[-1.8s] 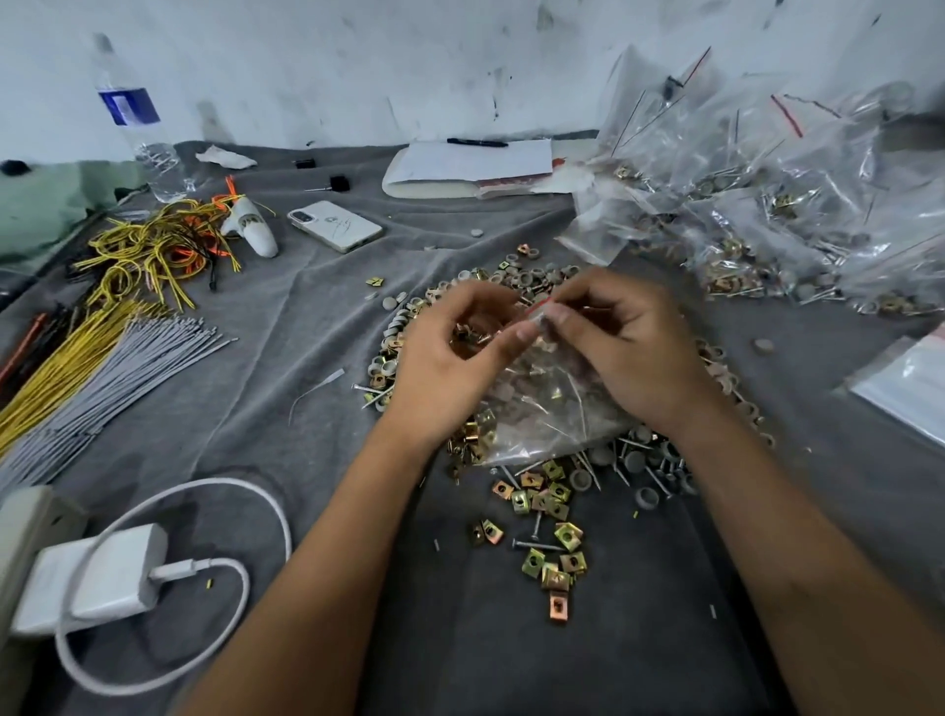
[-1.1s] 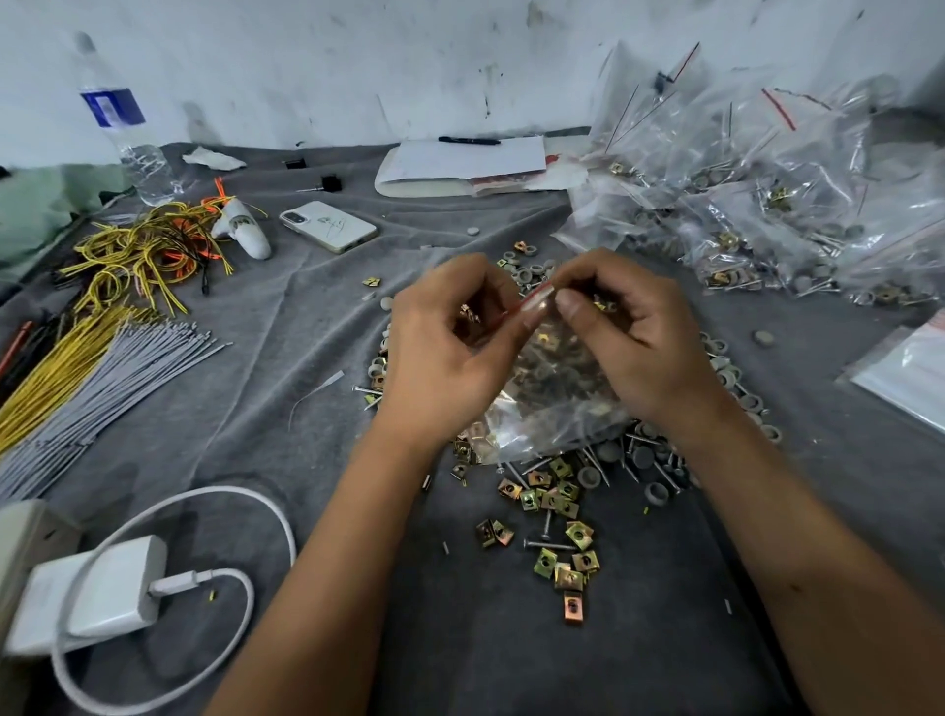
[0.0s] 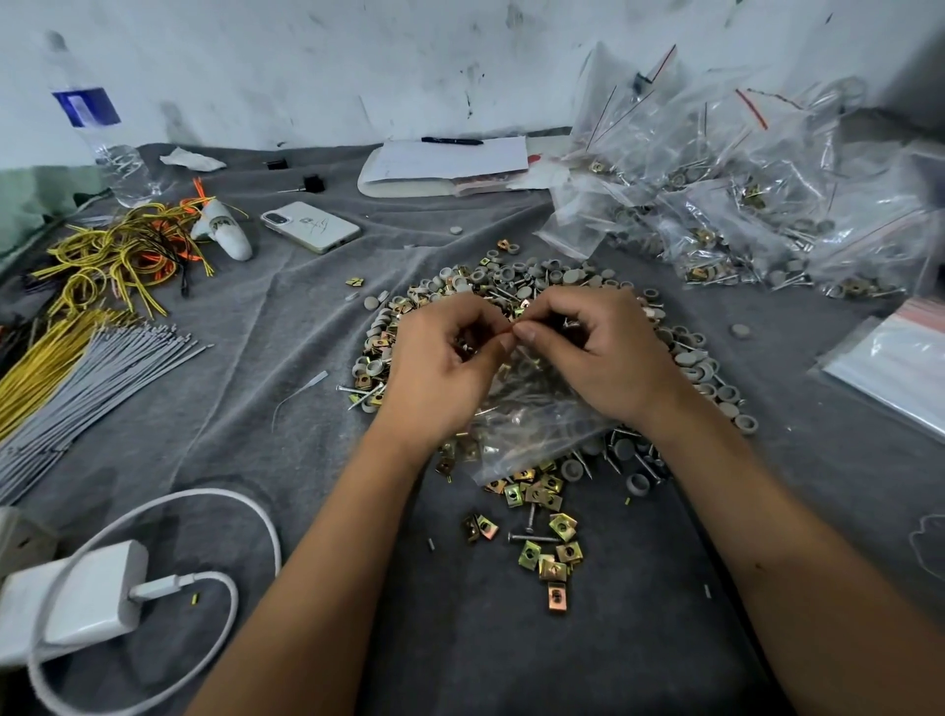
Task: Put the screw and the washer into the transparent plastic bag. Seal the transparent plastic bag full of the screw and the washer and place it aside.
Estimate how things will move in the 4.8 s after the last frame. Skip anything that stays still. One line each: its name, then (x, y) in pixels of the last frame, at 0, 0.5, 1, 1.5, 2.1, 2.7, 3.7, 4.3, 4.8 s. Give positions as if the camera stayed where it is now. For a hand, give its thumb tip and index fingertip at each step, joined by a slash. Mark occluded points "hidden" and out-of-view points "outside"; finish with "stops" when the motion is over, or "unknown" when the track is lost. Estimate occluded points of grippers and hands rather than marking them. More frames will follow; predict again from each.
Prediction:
clear zip bag filled with screws and washers: (532, 410) (532, 383) (536, 367) (539, 363) (537, 377) (527, 407) (661, 133) (711, 229) (711, 229)
stack of empty zip bags: (898, 369) (898, 369) (898, 369) (898, 369) (898, 369) (898, 369) (898, 369) (898, 369) (855, 392)
left hand: (515, 338)/(507, 342) (498, 320)/(497, 335) (488, 314)/(486, 328) (474, 300)/(471, 319) (496, 330)/(490, 331) (521, 335)/(511, 335) (680, 199)/(627, 144) (818, 297)/(787, 292) (846, 343)/(820, 334)
right hand: (518, 327)/(515, 330) (546, 294)/(543, 300) (569, 280)/(565, 292) (579, 276)/(573, 290) (556, 293)/(551, 297) (523, 333)/(525, 335) (713, 161)/(703, 185) (865, 390)/(917, 352) (876, 353)/(924, 333)

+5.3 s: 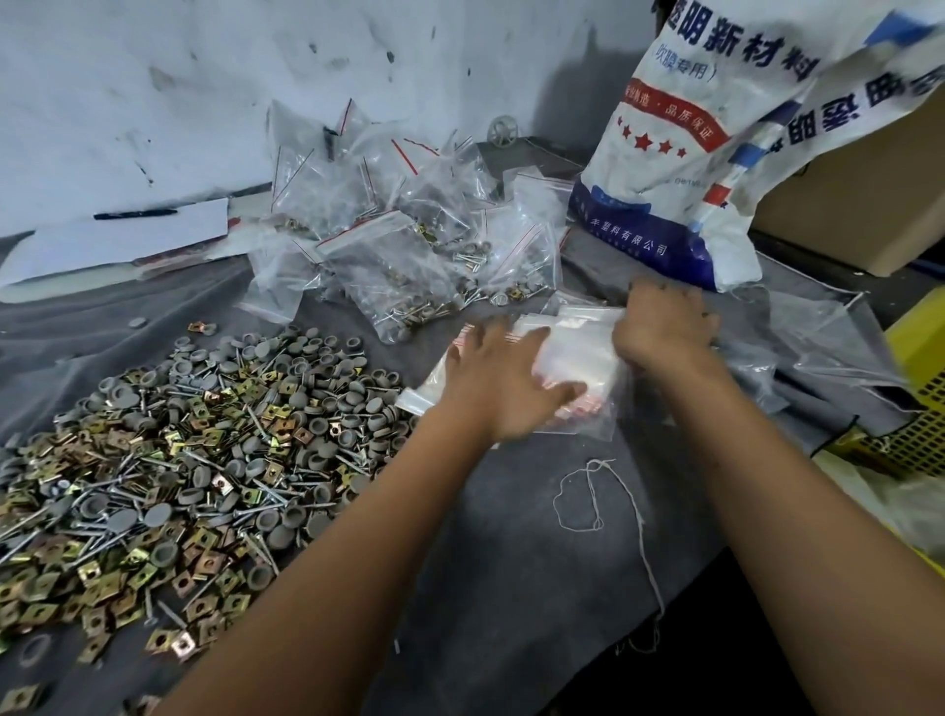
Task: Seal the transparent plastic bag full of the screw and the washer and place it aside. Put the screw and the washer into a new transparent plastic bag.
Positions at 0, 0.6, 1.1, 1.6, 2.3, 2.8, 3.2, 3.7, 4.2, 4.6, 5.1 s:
clear zip bag with red seal strip: (591, 337) (591, 267) (512, 296) (467, 333) (130, 313) (15, 440) (41, 438) (42, 444) (41, 445) (26, 439) (76, 380)
left hand: (577, 381)/(542, 329) (547, 336)/(519, 312) (474, 321)/(430, 291) (414, 349)/(381, 333) (85, 354)/(100, 366) (106, 439)/(92, 482) (102, 448)/(130, 467) (116, 458)/(128, 470) (110, 460)/(112, 488) (105, 442)/(91, 493) (22, 458)/(24, 487)
right hand: (639, 326)/(637, 305) (606, 245)/(628, 239) (567, 233)/(544, 285) (529, 273)/(546, 326) (163, 360)/(179, 343) (111, 485)/(112, 459) (140, 446)/(161, 482) (127, 466)/(148, 490) (132, 450)/(138, 476) (126, 453)/(122, 458) (201, 379)/(207, 398)

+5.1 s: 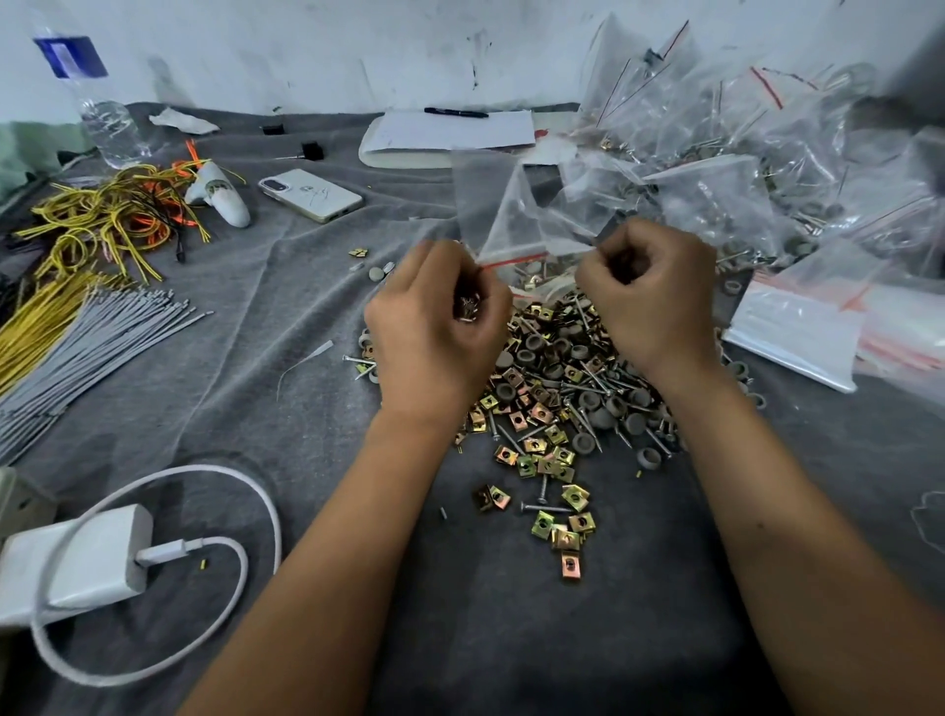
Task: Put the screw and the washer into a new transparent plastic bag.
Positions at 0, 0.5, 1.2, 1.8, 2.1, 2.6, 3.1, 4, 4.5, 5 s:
clear zip bag with red seal strip: (517, 221) (436, 279) (456, 277) (502, 281) (485, 271) (505, 277) (494, 268) (506, 276) (506, 274) (501, 267)
left hand: (471, 271)/(466, 294) (492, 310)/(492, 317) (497, 301)/(500, 300) (485, 281)/(486, 285) (489, 291)/(495, 295) (501, 298)/(505, 300) (490, 278)/(492, 282) (497, 290)/(497, 291) (498, 293)/(501, 295) (500, 286)/(498, 285)
right hand: (588, 254)/(589, 272) (592, 431)/(593, 403) (522, 298)/(524, 282) (536, 298)/(542, 287) (584, 365)/(578, 347) (558, 331)/(559, 325) (521, 307)/(525, 292) (583, 393)/(587, 387) (600, 406)/(597, 394) (522, 325)/(523, 313)

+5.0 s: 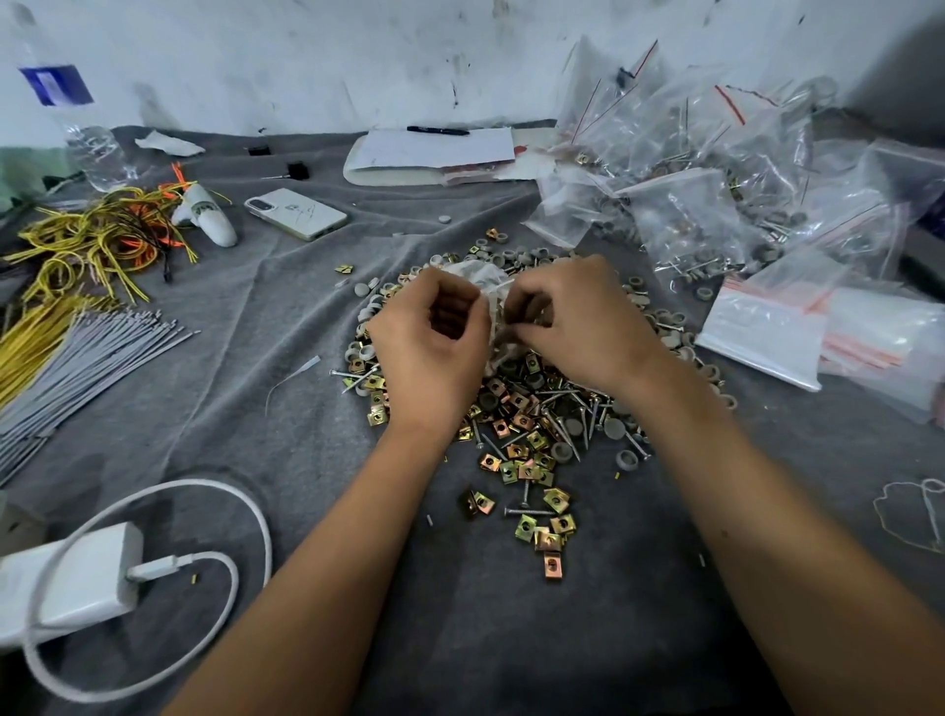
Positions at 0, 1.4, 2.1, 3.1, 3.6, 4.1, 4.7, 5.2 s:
left hand: (479, 299)/(477, 298) (479, 301)/(479, 301) (485, 307)/(482, 307) (491, 322)/(490, 321) (490, 316)/(491, 322) (477, 293)/(476, 305) (455, 293)/(457, 305) (458, 295)/(460, 306)
right hand: (502, 335)/(503, 324) (540, 364)/(531, 353) (528, 345)/(524, 330) (539, 433)/(583, 426) (538, 306)/(537, 296) (497, 306)/(499, 298) (522, 445)/(508, 435) (512, 433)/(508, 424)

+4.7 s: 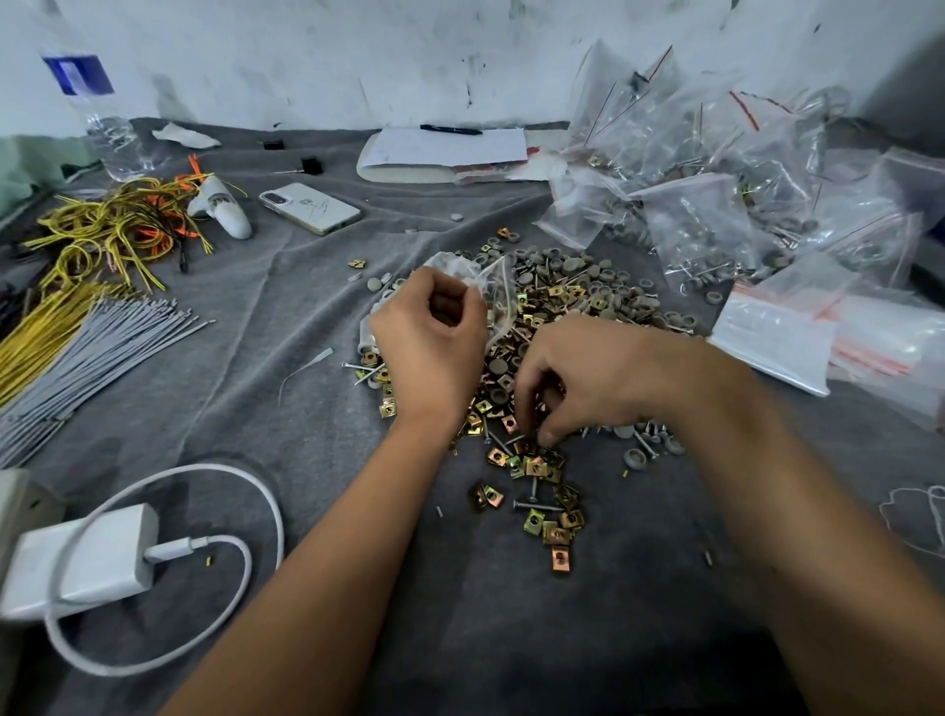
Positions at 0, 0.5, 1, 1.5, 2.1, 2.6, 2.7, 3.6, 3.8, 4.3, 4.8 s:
clear zip bag with red seal strip: (484, 283) (487, 283) (485, 282) (482, 284) (470, 267) (475, 276) (475, 277) (477, 280) (478, 281) (480, 275) (463, 278)
left hand: (469, 289)/(470, 301) (472, 291)/(474, 302) (475, 292)/(477, 302) (480, 294)/(480, 306) (473, 281)/(475, 290) (452, 283)/(455, 293) (453, 284)/(455, 293) (480, 291)/(480, 302) (487, 293)/(485, 307) (466, 282)/(467, 291) (435, 280)/(441, 288)
right hand: (531, 441)/(518, 430) (522, 428)/(518, 420) (515, 422)/(516, 415) (527, 317)/(523, 314) (488, 311)/(483, 298) (492, 419)/(514, 419) (497, 444)/(524, 440) (518, 292)/(518, 295) (514, 279)/(531, 274) (514, 290)/(508, 274) (494, 384)/(509, 380)

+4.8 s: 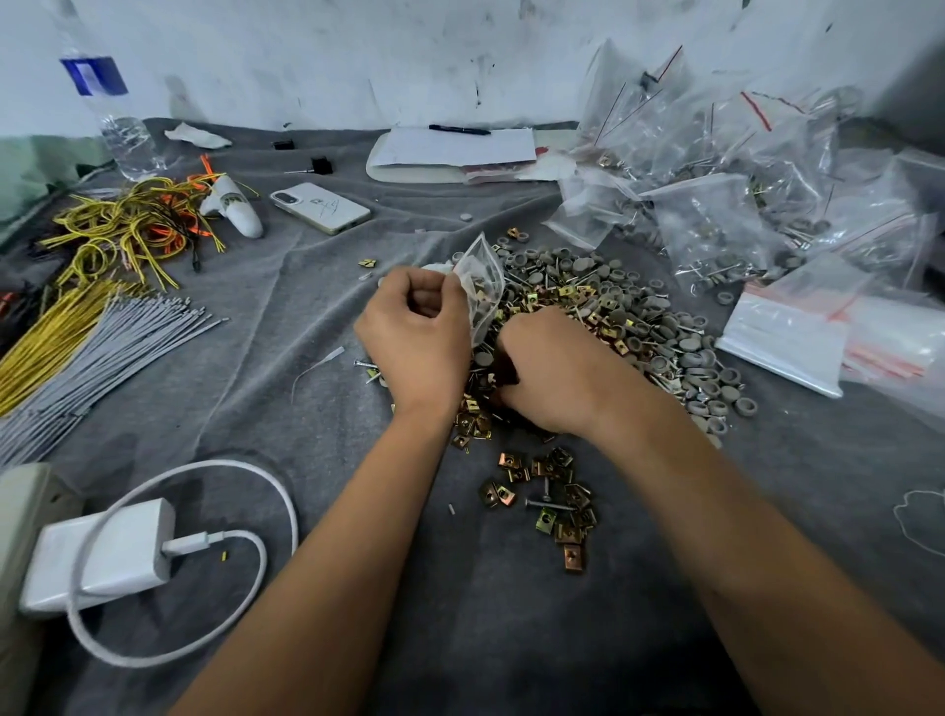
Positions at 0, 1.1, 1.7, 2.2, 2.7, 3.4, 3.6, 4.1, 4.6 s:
clear zip bag with red seal strip: (475, 278) (499, 286) (505, 288) (499, 279) (490, 283) (489, 283) (494, 283) (506, 287) (493, 281)
left hand: (447, 279)/(454, 287) (485, 288)/(486, 297) (489, 290)/(491, 299) (498, 292)/(497, 301) (464, 280)/(465, 292) (467, 281)/(467, 290) (487, 290)/(487, 302) (494, 289)/(492, 304) (485, 287)/(487, 296)
right hand: (505, 383)/(521, 379) (524, 439)/(530, 431) (521, 461)/(541, 456) (517, 307)/(519, 308) (499, 474)/(502, 449) (499, 368)/(508, 390) (521, 311)/(523, 320) (531, 286)/(543, 288) (512, 314)/(518, 302)

